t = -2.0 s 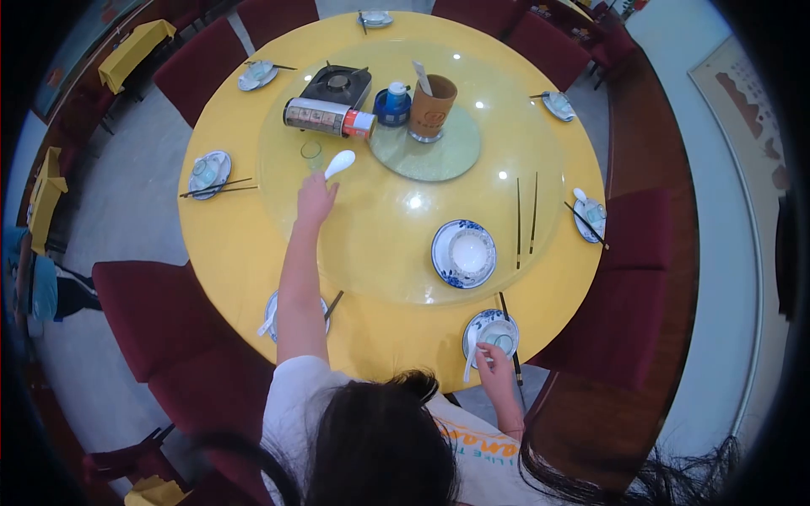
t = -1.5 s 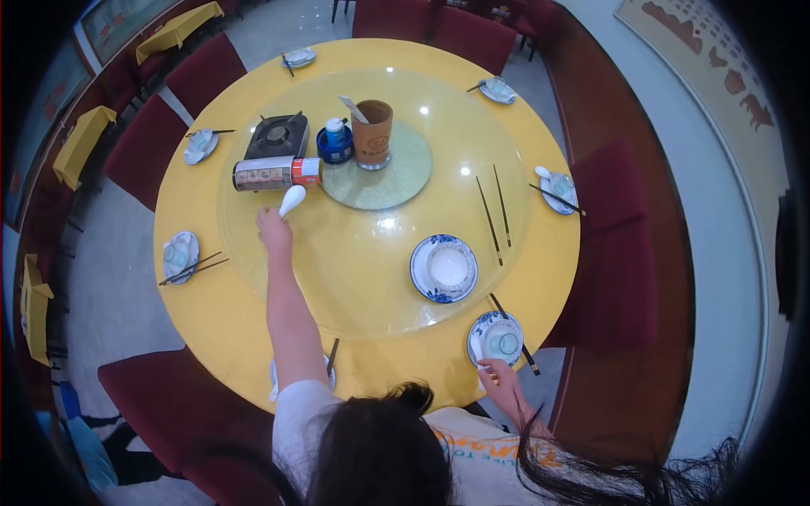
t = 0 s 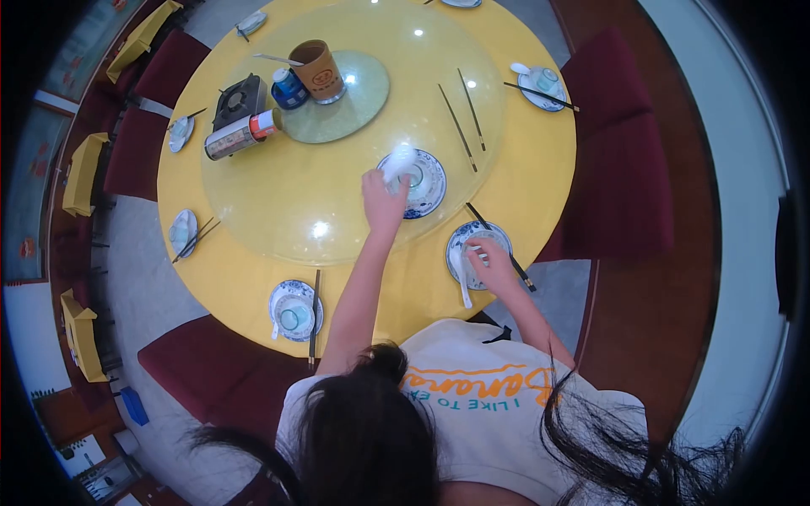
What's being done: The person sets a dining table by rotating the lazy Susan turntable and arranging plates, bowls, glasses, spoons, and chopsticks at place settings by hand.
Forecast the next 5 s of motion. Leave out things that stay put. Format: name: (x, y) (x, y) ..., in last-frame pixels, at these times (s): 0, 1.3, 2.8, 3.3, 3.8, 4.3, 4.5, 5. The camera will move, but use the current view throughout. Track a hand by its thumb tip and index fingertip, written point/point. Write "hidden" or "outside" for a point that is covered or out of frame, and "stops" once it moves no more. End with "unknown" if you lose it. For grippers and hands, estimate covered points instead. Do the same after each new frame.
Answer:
white ceramic spoon: (399, 163) (412, 161) (388, 200) stops
pair of black chopsticks: (464, 119) (464, 113) (463, 136) (432, 154) (426, 160) (414, 177) stops
left hand: (404, 180)/(385, 178) (398, 214)/(382, 200) (362, 247)/(337, 244) (359, 260)/(336, 257) (337, 263)/(324, 263) (355, 258)/(329, 245) (362, 257)/(331, 243) (385, 255)/(348, 242)
right hand: (471, 254)/(470, 243) (472, 159)/(482, 154) (468, 184)/(477, 188) (449, 206)/(460, 209) (445, 209)/(461, 211) (480, 198)/(490, 206) (496, 199)/(502, 206) (473, 218)/(477, 218)

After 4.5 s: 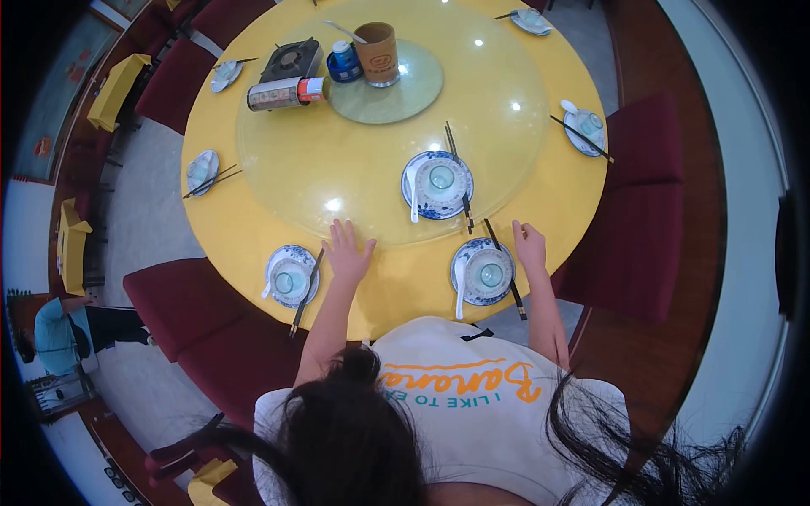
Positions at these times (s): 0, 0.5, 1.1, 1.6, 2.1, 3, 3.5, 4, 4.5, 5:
left hand: (372, 243)/(346, 221) (395, 247)/(363, 225) (403, 257)/(399, 231) (371, 249)/(358, 226) (383, 259)/(379, 236) (366, 257)/(352, 231) (394, 266)/(375, 241) (375, 262)/(359, 235) (355, 263)/(331, 241) (377, 275)/(366, 247)
right hand: (515, 223)/(519, 232) (490, 235)/(493, 236) (426, 256)/(422, 234) (460, 239)/(460, 221) (450, 235)/(455, 212) (467, 223)/(465, 196) (425, 249)/(419, 224) (450, 244)/(454, 225) (436, 257)/(438, 229) (448, 251)/(459, 223)

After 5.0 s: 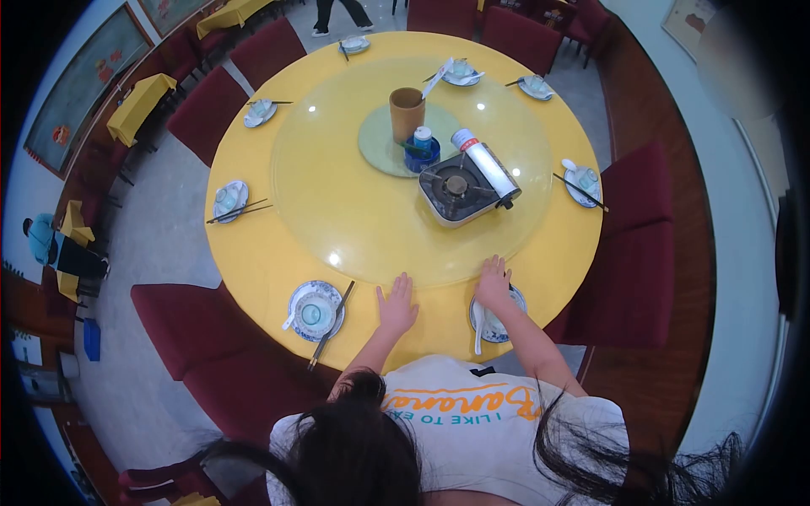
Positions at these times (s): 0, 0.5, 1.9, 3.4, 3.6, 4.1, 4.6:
right hand: (481, 284)/(490, 259) (492, 278)/(498, 256) (558, 452)/(554, 452) (654, 232)/(651, 235) (652, 219)/(648, 223) (649, 180)/(647, 185) (633, 133)/(632, 138)

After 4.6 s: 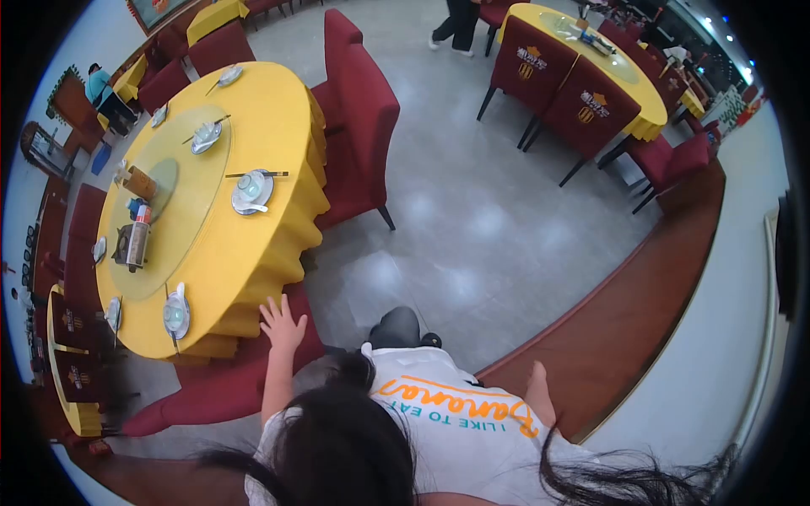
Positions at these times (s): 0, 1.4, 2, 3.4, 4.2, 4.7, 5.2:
white ceramic spoon: (209, 144) (209, 144) (209, 144) (209, 144) (209, 144) (212, 146) (238, 126)
small greenish glass: (204, 133) (204, 133) (204, 133) (204, 133) (204, 133) (204, 135) (227, 119)
pair of black chopsticks: (205, 129) (205, 129) (205, 129) (205, 129) (205, 129) (209, 130) (229, 116)
blue and white plate: (208, 138) (208, 138) (208, 138) (208, 138) (208, 139) (209, 136) (231, 121)
small white patterned bowl: (205, 135) (205, 135) (205, 135) (205, 135) (205, 135) (206, 136) (229, 120)
left hand: (307, 321)/(286, 296) (350, 110)/(354, 119) (319, 82)/(316, 92) (321, 52)/(325, 59) (345, 38)/(347, 41) stops
right hand: (521, 365)/(517, 368) (509, 101)/(509, 109) (453, 69)/(454, 75) (259, 54)/(261, 57) (210, 140)/(205, 149) (212, 136)/(205, 146) (231, 120)/(223, 131)

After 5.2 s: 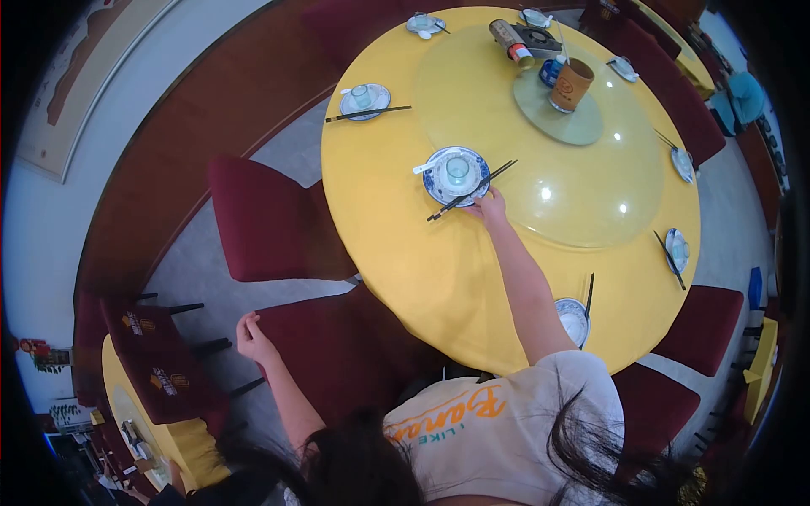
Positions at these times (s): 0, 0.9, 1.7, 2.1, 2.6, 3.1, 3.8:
white ceramic spoon: (429, 164) (382, 216) stops
small greenish glass: (457, 168) (410, 219) stops
pair of black chopsticks: (472, 191) (427, 237) stops
blue and white plate: (456, 177) (411, 225) stops
small white patterned bowl: (457, 172) (410, 223) stops
left hand: (248, 319)/(252, 315) (256, 325)/(259, 320) (247, 322)/(252, 316) (251, 322)/(258, 311) (419, 366)/(429, 361) (411, 409)/(411, 406) (421, 413)/(411, 409)
right hand: (475, 199)/(485, 186) (431, 245)/(441, 231) (473, 281)/(489, 266) (515, 348)/(511, 353) (558, 417)/(550, 417) (540, 479)/(532, 479) (565, 451)/(559, 451)

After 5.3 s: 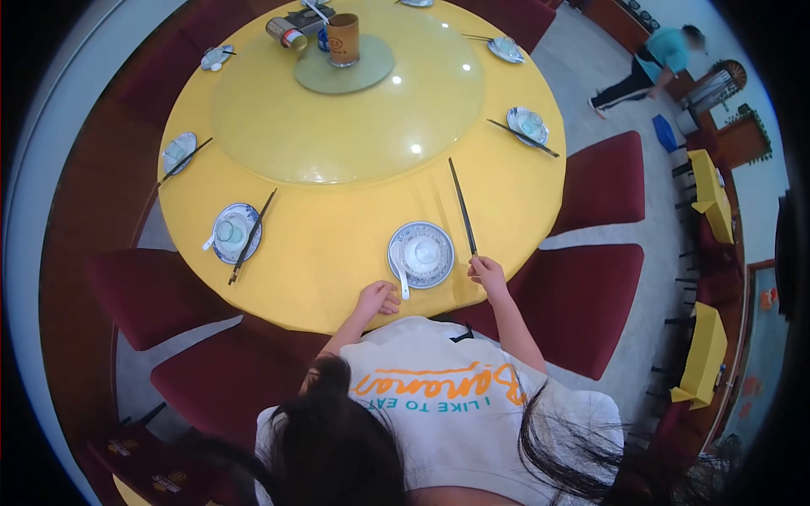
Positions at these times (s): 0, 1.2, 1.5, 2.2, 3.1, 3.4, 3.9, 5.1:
pair of black chopsticks: (463, 210) (407, 148) stops
small clear glass: (423, 252) (423, 252) (423, 252) (428, 247) (393, 153) stops
small white patterned bowl: (421, 254) (421, 254) (421, 254) (421, 254) (421, 254) (421, 254) (423, 257) (433, 135)
left hand: (389, 286)/(395, 289) (374, 290)/(382, 292) (374, 290)/(382, 293) (374, 291)/(381, 292) (362, 314)/(370, 312) stops
right hand: (472, 257)/(469, 262) (447, 247)/(450, 253) (439, 256)/(442, 252) (431, 252)/(427, 226) (396, 162)/(403, 140) (421, 219)/(426, 209) (433, 237)/(436, 233) (435, 192)/(443, 206)

